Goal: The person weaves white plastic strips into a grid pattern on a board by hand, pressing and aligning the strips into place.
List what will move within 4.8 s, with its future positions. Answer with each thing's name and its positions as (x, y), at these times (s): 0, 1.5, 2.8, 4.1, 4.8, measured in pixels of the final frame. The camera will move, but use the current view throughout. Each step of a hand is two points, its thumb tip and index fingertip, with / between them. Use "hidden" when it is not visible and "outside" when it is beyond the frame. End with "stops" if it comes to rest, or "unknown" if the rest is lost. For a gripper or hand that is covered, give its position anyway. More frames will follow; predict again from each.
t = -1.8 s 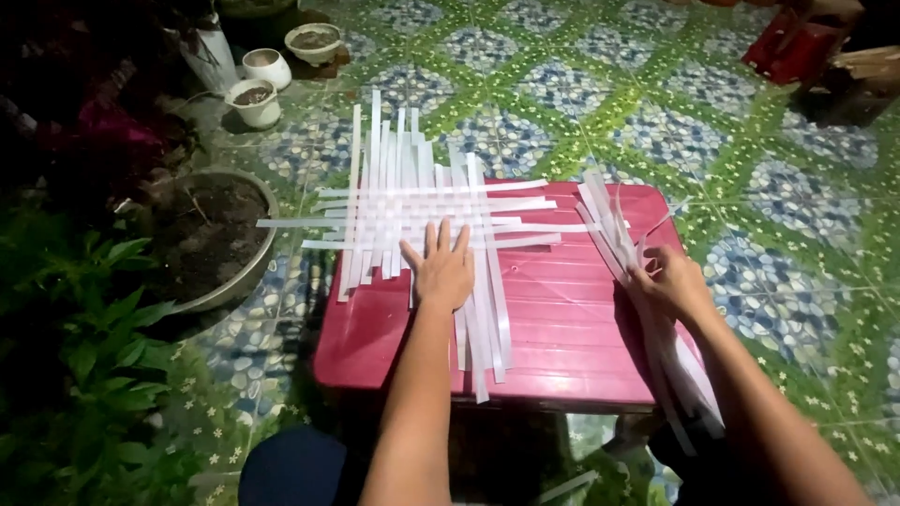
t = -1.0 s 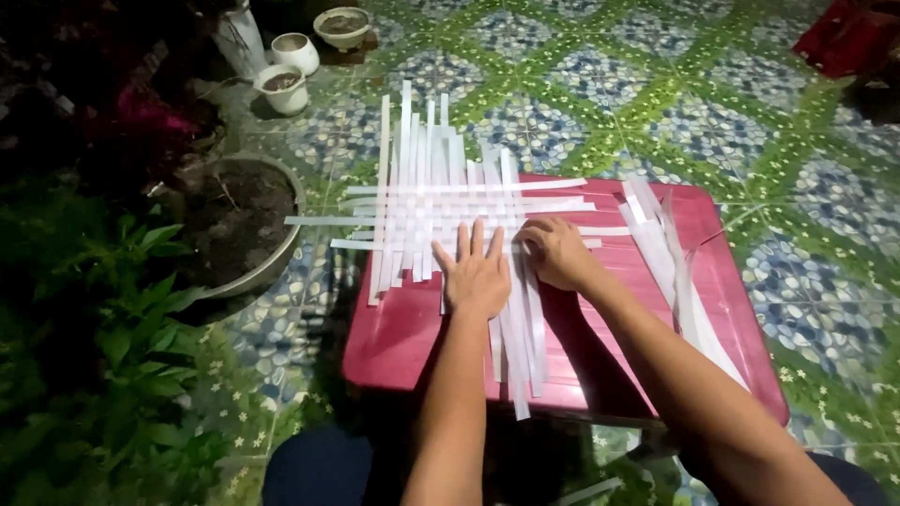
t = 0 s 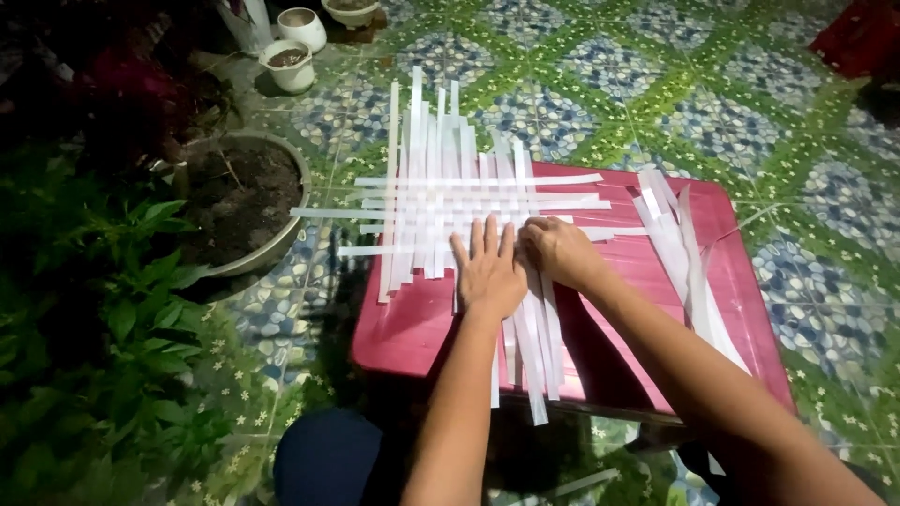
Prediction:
left hand: (517, 261)/(511, 224) (515, 261)/(499, 264) (525, 256)/(523, 226) (523, 258)/(505, 225) (528, 270)/(490, 227)
right hand: (527, 245)/(528, 240) (465, 232)/(460, 227) (534, 243)/(527, 236) (533, 256)/(530, 239) (521, 262)/(513, 237)

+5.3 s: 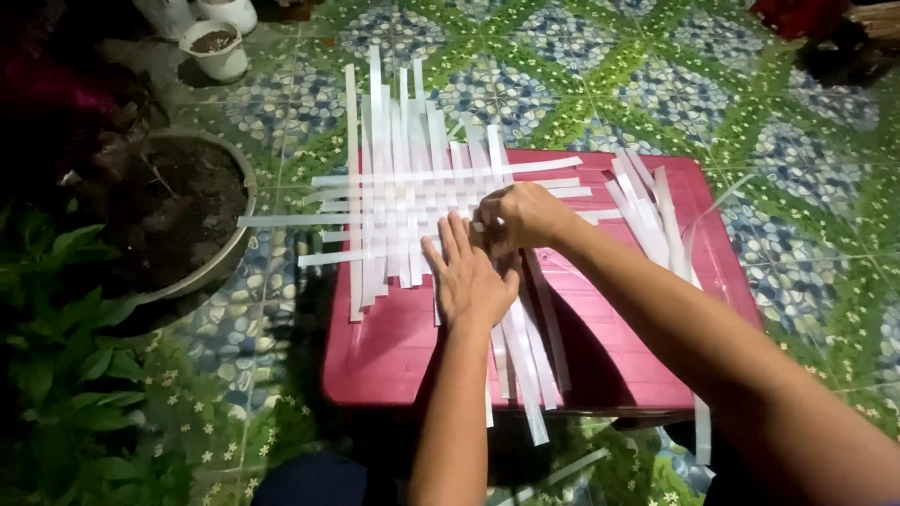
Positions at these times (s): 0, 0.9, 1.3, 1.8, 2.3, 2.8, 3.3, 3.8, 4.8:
white plastic strip: hidden (677, 294) (673, 289) (660, 282) (679, 270) (670, 314) (620, 329) (596, 320) (575, 298)
left hand: (511, 269)/(468, 225) (515, 252)/(495, 222) stops
right hand: (496, 253)/(489, 226) (648, 260)/(648, 256) (646, 257)/(645, 258) (633, 228)/(631, 231) (628, 232)/(615, 219) (623, 276)/(613, 272) (594, 293)/(584, 275) (576, 277)/(570, 264) (557, 256)/(561, 251)

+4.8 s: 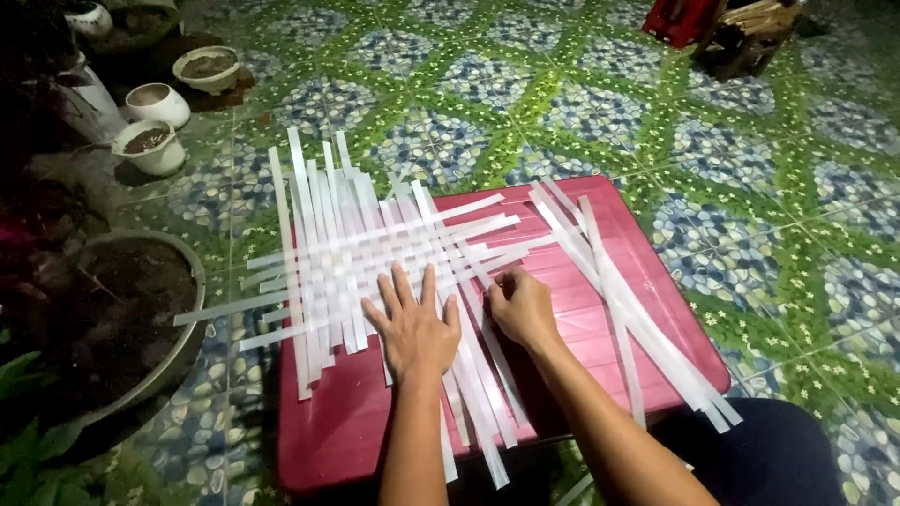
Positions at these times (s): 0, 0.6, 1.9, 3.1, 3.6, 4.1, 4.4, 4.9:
white plastic strip: (517, 326) (535, 348) (556, 361) (554, 362) (575, 360) (580, 353) (578, 355) (560, 347)
right hand: (492, 289)/(496, 283) (509, 320)/(513, 302) (536, 353)/(542, 331) (539, 354)/(545, 336) (559, 354)/(558, 331) (565, 337)/(554, 337) (564, 346)/(557, 321) (553, 333)/(545, 307)

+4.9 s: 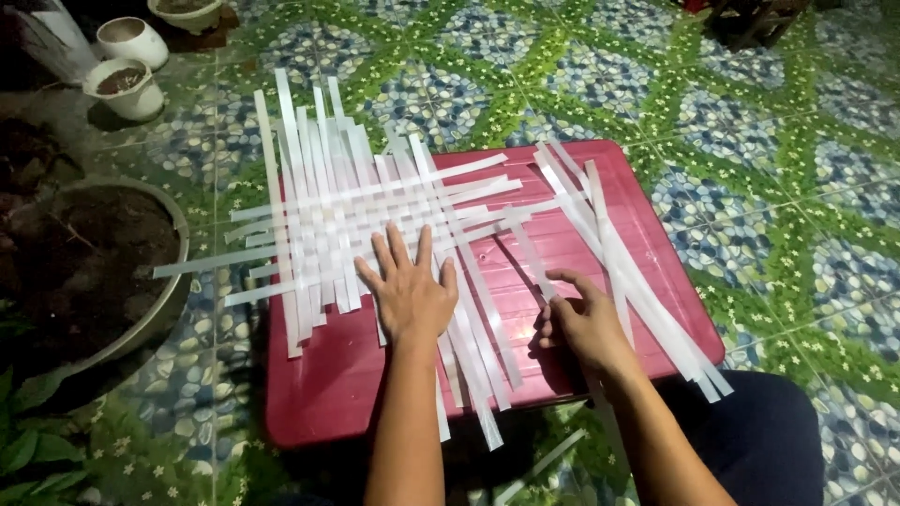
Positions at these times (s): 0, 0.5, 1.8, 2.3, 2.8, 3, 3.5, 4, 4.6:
white plastic strip: (561, 315) (561, 304) (563, 293) (564, 299) (548, 307) (529, 308) (533, 322) (541, 325) (535, 320)
left hand: (449, 259)/(426, 229) (450, 260)/(427, 230) (447, 262)/(437, 233) (447, 262)/(430, 230) (448, 267)/(462, 233) (454, 272)/(472, 240) (456, 268)/(471, 235) (450, 271)/(467, 243) (447, 271)/(457, 245)
right hand: (556, 300)/(548, 275) (555, 281)/(549, 257) (531, 252)/(532, 242) (527, 268)/(524, 257) (506, 294)/(502, 275) (513, 311)/(504, 275) (567, 446)/(529, 377) (486, 210)/(498, 209) (470, 211)/(482, 201)

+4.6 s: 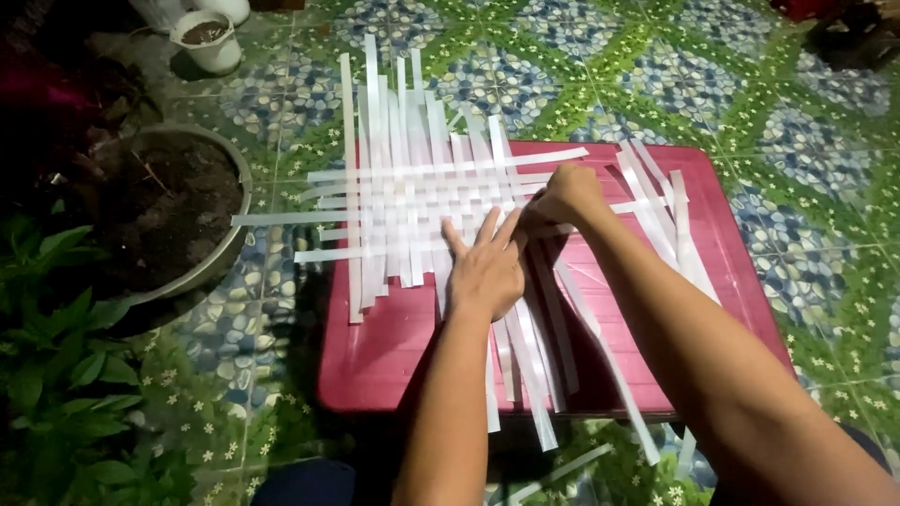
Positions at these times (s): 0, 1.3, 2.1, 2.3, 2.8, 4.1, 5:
left hand: (512, 262)/(524, 237) (515, 258)/(536, 225) (516, 255)/(531, 220) stops
right hand: (539, 203)/(552, 195) (567, 205)/(573, 195) (572, 203)/(579, 200) (575, 202)/(590, 194) (561, 202)/(565, 194) (549, 219)/(546, 194) (548, 210)/(542, 199)

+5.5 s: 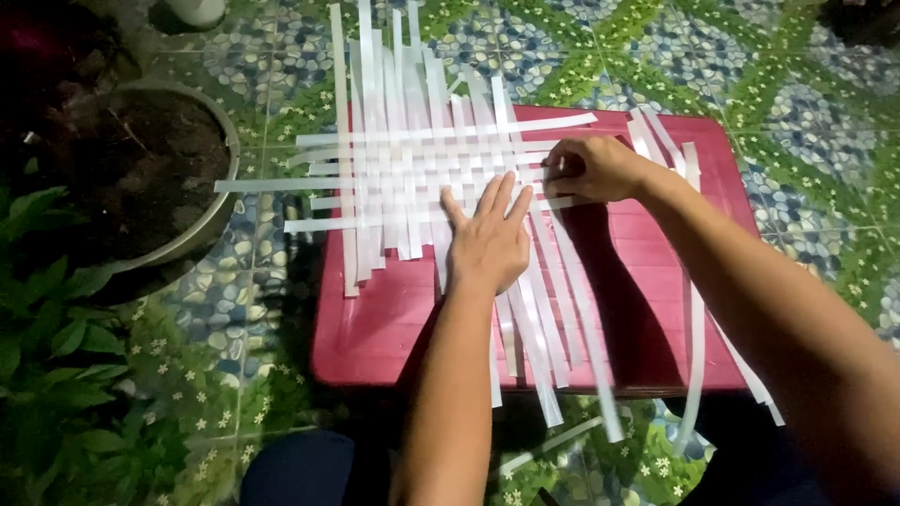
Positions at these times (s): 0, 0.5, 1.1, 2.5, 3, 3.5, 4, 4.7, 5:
white plastic strip: (585, 298) (579, 293) (577, 293) (577, 293) (575, 293) (576, 287) (577, 280) stops
right hand: (550, 189)/(546, 166) (551, 180)/(539, 157) (551, 188)/(542, 161) (546, 190)/(542, 155) (545, 187)/(543, 157) (542, 188)/(541, 154) (541, 176)/(538, 152) (546, 179)/(535, 137) (543, 179)/(544, 131)

